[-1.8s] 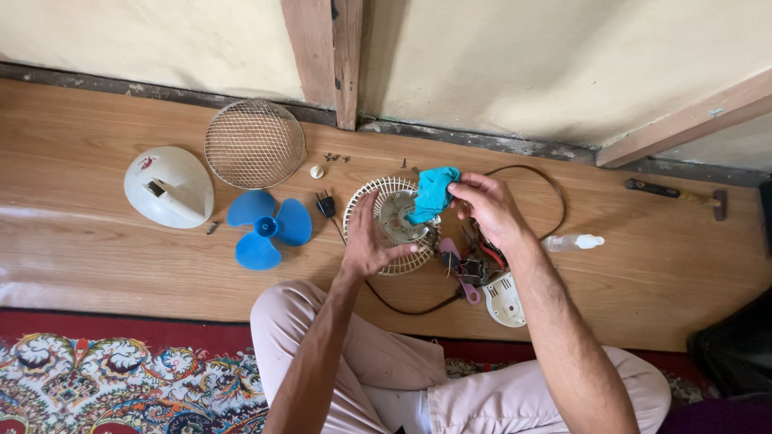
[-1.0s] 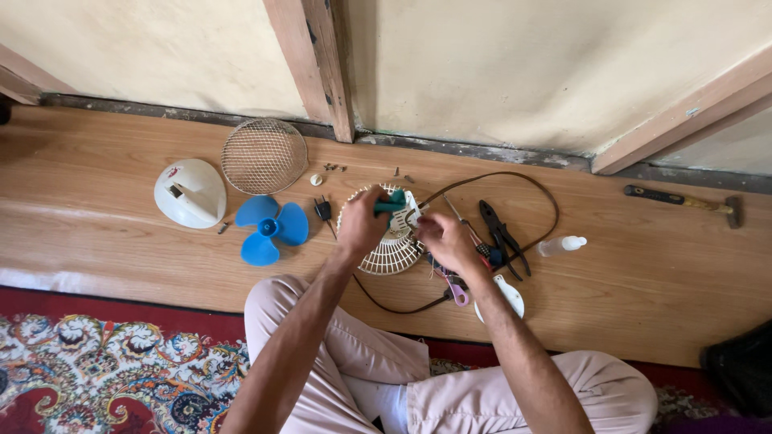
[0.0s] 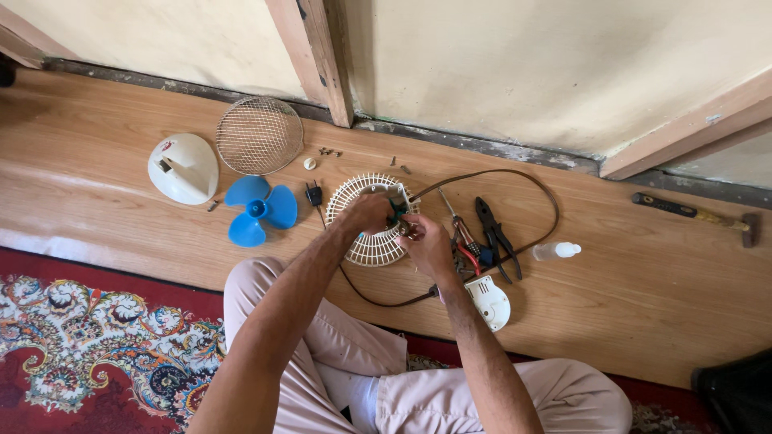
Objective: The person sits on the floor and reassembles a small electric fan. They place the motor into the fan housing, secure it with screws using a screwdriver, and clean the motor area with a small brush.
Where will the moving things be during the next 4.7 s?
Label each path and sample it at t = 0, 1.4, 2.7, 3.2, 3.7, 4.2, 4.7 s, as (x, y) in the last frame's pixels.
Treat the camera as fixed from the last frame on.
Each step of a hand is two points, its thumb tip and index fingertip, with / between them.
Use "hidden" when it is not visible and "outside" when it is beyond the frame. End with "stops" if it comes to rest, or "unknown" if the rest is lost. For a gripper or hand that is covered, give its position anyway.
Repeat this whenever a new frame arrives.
teal cleaning cloth: (397, 211) (453, 293) (493, 253) (502, 243) (497, 247) (497, 247) (512, 242)
metal fan motor: hidden hidden (464, 273) (474, 253) (482, 234) (484, 233) (498, 254)
left hand: (382, 223)/(386, 225) (472, 273)/(476, 262) (448, 287)/(468, 249) (475, 282)/(482, 234) (499, 263)/(493, 215) (507, 267)/(504, 213) (501, 285)/(527, 235)
right hand: (398, 239)/(404, 218) (461, 293)/(457, 275) (506, 258)/(504, 246) (527, 247)/(511, 243) (516, 258)/(517, 244) (522, 260)/(524, 246) (536, 248)/(538, 235)

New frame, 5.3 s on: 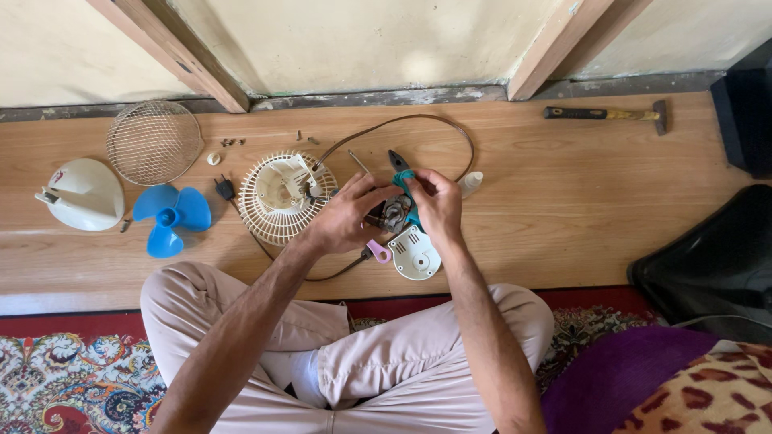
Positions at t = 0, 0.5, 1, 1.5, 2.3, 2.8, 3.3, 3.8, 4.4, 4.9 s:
white fan housing with plastic grille: (287, 197) (287, 197) (287, 197) (287, 197) (291, 191) (295, 188) (291, 191) (288, 191) (305, 188) (274, 163)
metal fan motor: (390, 211) (383, 204) (351, 184) (296, 167) (285, 126) (271, 117) (230, 130) (242, 153) (249, 155) (248, 148)
left hand: (382, 236)/(399, 191) (375, 225)/(391, 179) (359, 217)/(351, 158) (312, 203)/(292, 141) (295, 204)/(270, 165) (311, 207)/(290, 165) (314, 223)/(294, 177) (270, 216)/(264, 193) (294, 213)/(248, 164) (263, 207)/(210, 143)
right hand: (405, 178)/(404, 171) (409, 184)/(407, 177) (370, 220)/(377, 164) (306, 205)/(306, 136) (283, 132)/(289, 118) (274, 113)/(271, 115) (218, 146)/(236, 111) (233, 169)/(249, 141) (241, 172)/(257, 140) (244, 172)/(259, 120)

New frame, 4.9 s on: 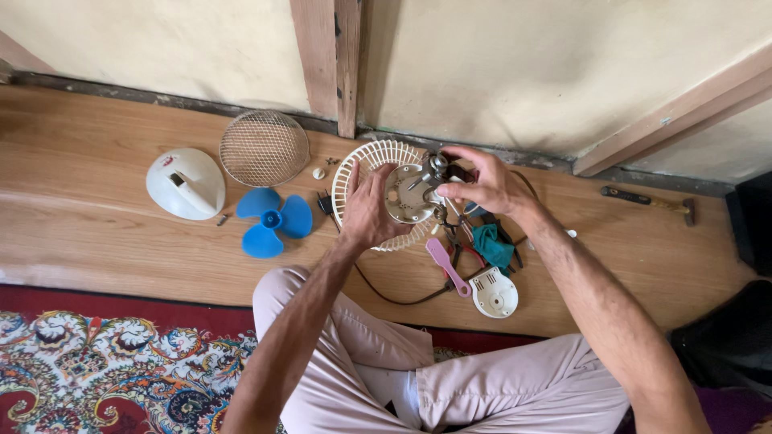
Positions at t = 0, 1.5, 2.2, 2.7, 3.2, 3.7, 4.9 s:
white fan housing with plastic grille: (390, 194) (417, 151) (421, 150) (417, 160) (408, 161) (406, 166) (410, 181)
metal fan motor: (439, 174) (481, 193) (469, 190) (465, 189) (457, 191) (452, 194) (448, 201)
left hand: (412, 228)/(391, 164) (442, 219)/(458, 133) (453, 222)/(463, 132) (451, 227)/(457, 138) (440, 221)/(447, 142) (439, 226)/(446, 149) (446, 233)/(443, 154)
right hand: (443, 193)/(445, 154) (473, 223)/(495, 164) (462, 224)/(478, 159) (460, 225)/(467, 160) (457, 218)/(463, 158) (451, 222)/(457, 164) (450, 225)/(451, 171)

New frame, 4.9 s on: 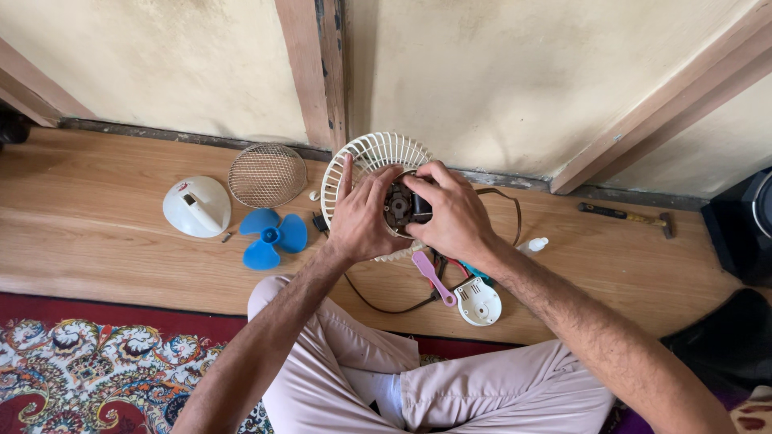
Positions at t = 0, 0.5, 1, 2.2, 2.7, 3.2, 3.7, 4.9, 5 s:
white fan housing with plastic grille: (384, 195) (390, 204) (399, 206) (397, 206) (398, 201) (387, 198) (390, 200) (391, 207) (389, 208)
left hand: (409, 237)/(397, 165) (418, 248)/(389, 172) (416, 257)/(392, 183) (413, 253)/(394, 183) (418, 250)/(397, 179) (409, 245)/(386, 175) (419, 252)/(389, 180) stops
right hand: (410, 228)/(407, 179) (462, 183)/(455, 162) (468, 219)/(463, 204) (456, 248)/(434, 250) (450, 238)/(437, 235) (454, 228)/(437, 232) (432, 233)/(441, 227) (437, 251)/(435, 234) (444, 249)/(440, 235)

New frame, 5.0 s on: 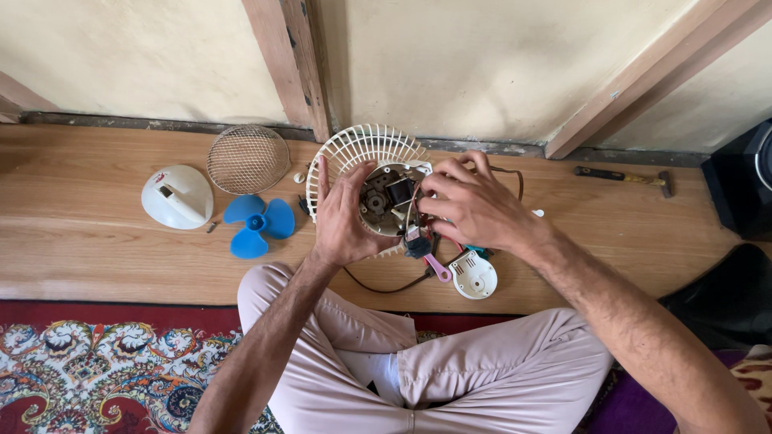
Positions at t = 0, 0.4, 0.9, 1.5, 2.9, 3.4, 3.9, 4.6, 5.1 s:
left hand: (402, 234)/(369, 162) (406, 236)/(382, 168) (411, 233)/(384, 169) (407, 237)/(387, 172) (411, 228)/(375, 169) (410, 230)/(380, 170) (406, 229)/(375, 171) (404, 233)/(377, 172) (403, 242)/(380, 180)
right hand: (432, 229)/(427, 214) (417, 215)/(416, 195) (407, 227)/(410, 183) (407, 218)/(410, 192) (408, 217)/(410, 185) (411, 219)/(414, 186) (408, 217)/(410, 187) (410, 219)/(411, 185) (409, 225)/(411, 196)

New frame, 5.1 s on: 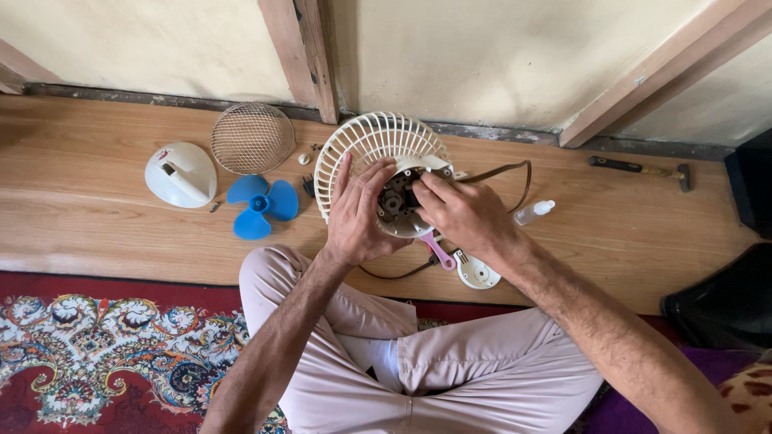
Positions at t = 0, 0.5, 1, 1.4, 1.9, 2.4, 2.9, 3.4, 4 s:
right hand: (419, 215)/(422, 185) (423, 213)/(426, 183) (435, 200)/(426, 183) (419, 208)/(417, 182) (422, 216)/(419, 181) (424, 209)/(424, 180) (429, 218)/(430, 182) (427, 216)/(434, 193) (415, 212)/(419, 189)

